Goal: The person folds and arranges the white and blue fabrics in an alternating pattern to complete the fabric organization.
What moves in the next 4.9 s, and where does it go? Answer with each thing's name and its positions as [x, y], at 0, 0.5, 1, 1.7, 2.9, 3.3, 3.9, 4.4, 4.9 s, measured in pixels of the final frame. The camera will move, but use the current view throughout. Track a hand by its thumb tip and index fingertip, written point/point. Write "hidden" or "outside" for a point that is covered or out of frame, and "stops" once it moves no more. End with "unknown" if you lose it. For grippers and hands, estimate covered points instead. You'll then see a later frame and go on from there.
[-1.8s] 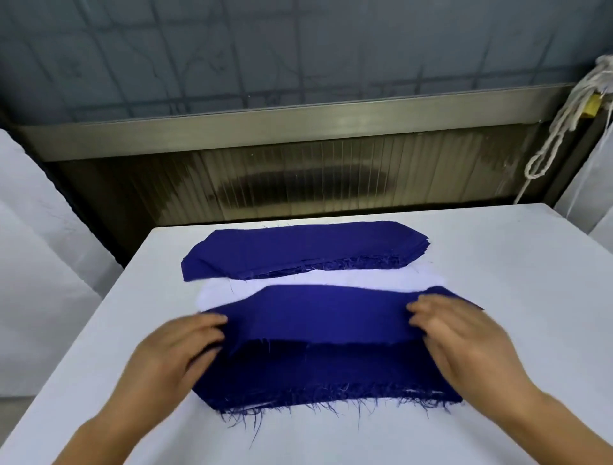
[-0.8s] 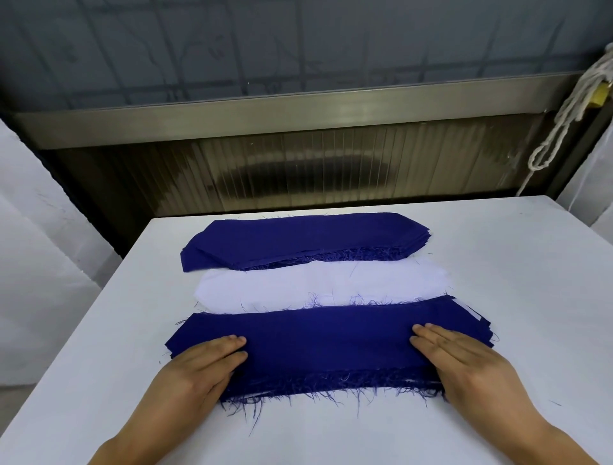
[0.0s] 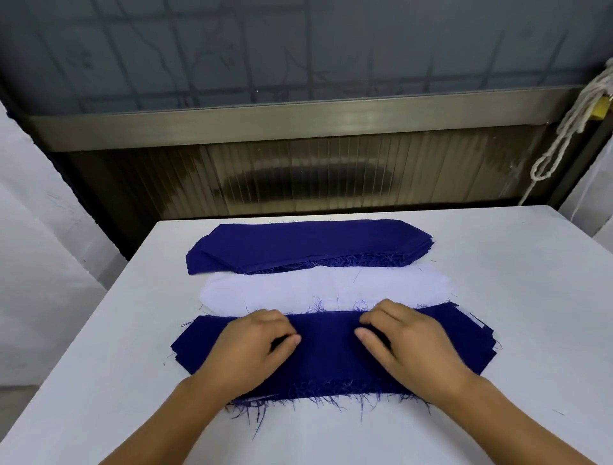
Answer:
white fabric piece: [326, 289] [326, 289] [326, 289] [338, 282] [322, 286] [320, 305] [320, 292] [333, 340] [333, 343]
left hand: [297, 335]/[294, 342] [256, 303]/[252, 311] [301, 299]/[299, 280] [342, 288]/[333, 274] [257, 296]/[259, 289] [241, 312]/[251, 314] [218, 313]/[227, 307] [219, 361]/[251, 344] [244, 371]/[252, 341]
right hand: [361, 327]/[363, 328] [399, 297]/[402, 303] [368, 286]/[371, 288] [371, 270]/[372, 281] [385, 278]/[381, 279] [411, 307]/[411, 315] [438, 308]/[417, 299] [450, 345]/[422, 340] [451, 365]/[422, 350]

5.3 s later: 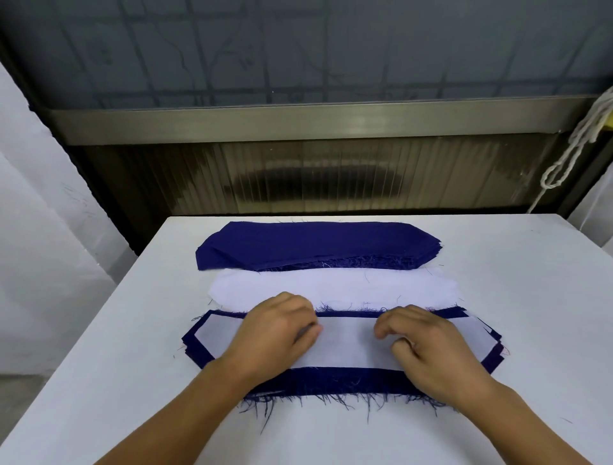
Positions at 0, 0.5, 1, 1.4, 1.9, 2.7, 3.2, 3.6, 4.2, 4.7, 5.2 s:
white fabric piece: [334, 289] [334, 289] [334, 289] [334, 289] [337, 287] [337, 287] [333, 289] [332, 312] [342, 336] stops
left hand: [319, 325]/[312, 330] [291, 321]/[281, 330] [323, 302]/[321, 296] [322, 300]/[323, 283] [309, 290]/[314, 294] [290, 282]/[296, 287] [251, 284]/[266, 283] [239, 301]/[245, 304] [233, 354]/[256, 345] [253, 347]/[258, 339] [290, 318]/[291, 302]
right hand: [402, 339]/[380, 342] [429, 322]/[444, 335] [370, 300]/[380, 300] [375, 284]/[386, 296] [372, 295]/[370, 296] [391, 285]/[385, 287] [410, 283]/[408, 288] [426, 290]/[422, 296] [450, 347]/[433, 348] [437, 354]/[441, 352] [405, 318]/[403, 322]

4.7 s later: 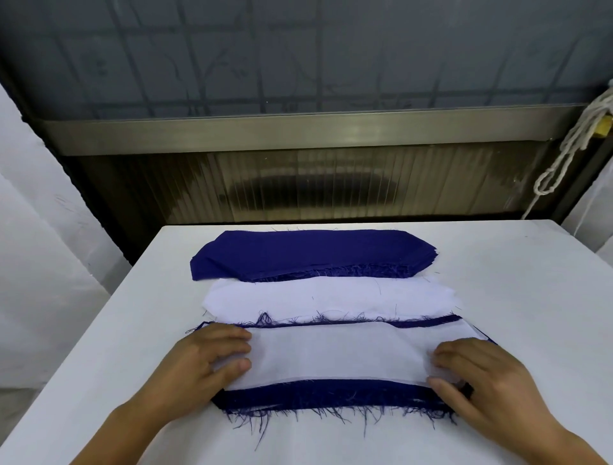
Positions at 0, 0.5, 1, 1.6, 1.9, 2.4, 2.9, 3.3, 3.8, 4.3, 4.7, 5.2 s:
blue fabric piece: [316, 249] [316, 249] [316, 249] [316, 249] [316, 249] [318, 247] [318, 248] [318, 248] [321, 250] [324, 340] [339, 304] [340, 349]
left hand: [247, 361]/[253, 351] [286, 329]/[286, 312] [276, 305]/[280, 284] [284, 269]/[281, 246] [279, 272]/[281, 255] [271, 279]/[275, 283] [268, 287]/[276, 279] [283, 276]/[278, 265] [263, 270]/[265, 263] [245, 318]/[252, 322] [242, 322]/[246, 322] [246, 365]/[252, 369]
right hand: [434, 366]/[438, 362] [402, 327]/[399, 332] [421, 300]/[414, 296] [382, 265]/[376, 248] [386, 260]/[378, 252] [386, 265]/[380, 262] [383, 263]/[379, 264] [382, 262]/[377, 260] [388, 261]/[381, 259] [407, 310]/[407, 317] [457, 320]/[439, 311] [451, 369]/[425, 359]

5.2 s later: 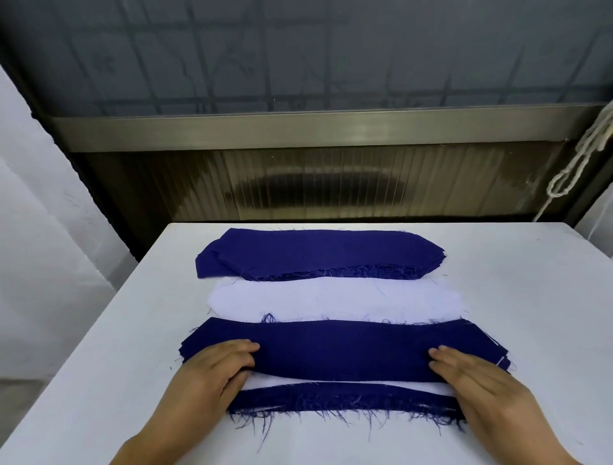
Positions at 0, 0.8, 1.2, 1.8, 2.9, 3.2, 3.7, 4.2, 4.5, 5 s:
left hand: [250, 366]/[256, 369] [254, 382]/[257, 379] [310, 350]/[292, 360] [265, 333]/[247, 346] [271, 285]/[279, 281] [275, 279]/[278, 281] [292, 272]/[291, 255] [289, 271]/[282, 249] [277, 264]/[277, 254] [254, 257]/[257, 251]
right hand: [459, 375]/[432, 364] [444, 386]/[432, 375] [381, 341]/[380, 344] [410, 326]/[426, 339] [395, 265]/[391, 260] [393, 266]/[390, 263] [391, 261]/[388, 262] [396, 260]/[390, 255] [394, 260]/[390, 255] [405, 257]/[396, 251]

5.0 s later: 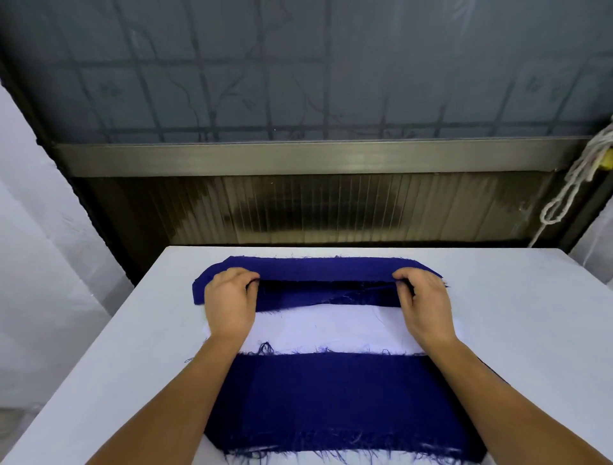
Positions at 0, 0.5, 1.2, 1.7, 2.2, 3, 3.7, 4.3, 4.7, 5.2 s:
blue fabric piece: [327, 272] [326, 310] [336, 343] [339, 399] [341, 402] stops
left hand: [252, 283]/[255, 277] [227, 290]/[235, 285] [230, 354]/[236, 355] [239, 411]/[243, 409] [246, 423]/[244, 417] [271, 350]/[255, 365] [323, 341]/[324, 314] [307, 319]/[311, 318] [298, 322]/[298, 320] [228, 321]/[240, 313]
right hand: [403, 285]/[395, 278] [434, 295]/[418, 288] [463, 353]/[445, 348] [460, 415]/[449, 415] [461, 415]/[455, 421] [420, 358]/[439, 373] [380, 321]/[381, 328] [371, 324]/[375, 319] [386, 320]/[382, 318] [407, 315]/[403, 318]

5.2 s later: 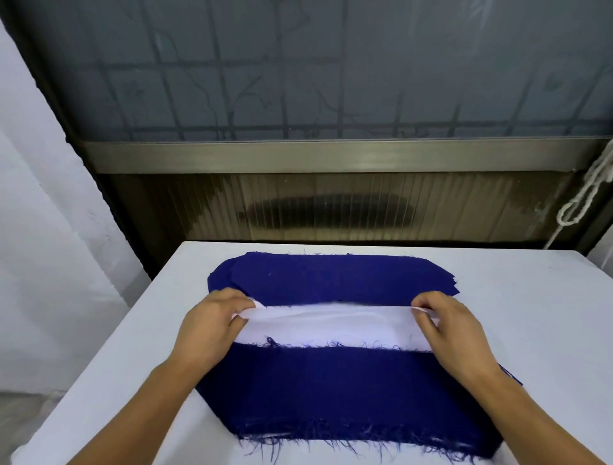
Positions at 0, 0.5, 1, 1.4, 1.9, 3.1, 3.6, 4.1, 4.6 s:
white fabric piece: [337, 315] [334, 358] [347, 375] [352, 378] stops
left hand: [242, 313]/[254, 305] [244, 340]/[238, 345] [227, 390]/[247, 379] [233, 394]/[250, 391] [264, 385]/[253, 386] [300, 327]/[321, 312] [334, 332]/[337, 315] [324, 322]/[328, 326] [306, 320]/[314, 318]
right hand: [419, 312]/[414, 315] [437, 338]/[439, 349] [457, 387]/[440, 386] [463, 392]/[446, 392] [450, 393]/[445, 392] [386, 326]/[389, 322] [395, 321]/[390, 320] [386, 316]/[388, 318] [390, 316]/[382, 316]

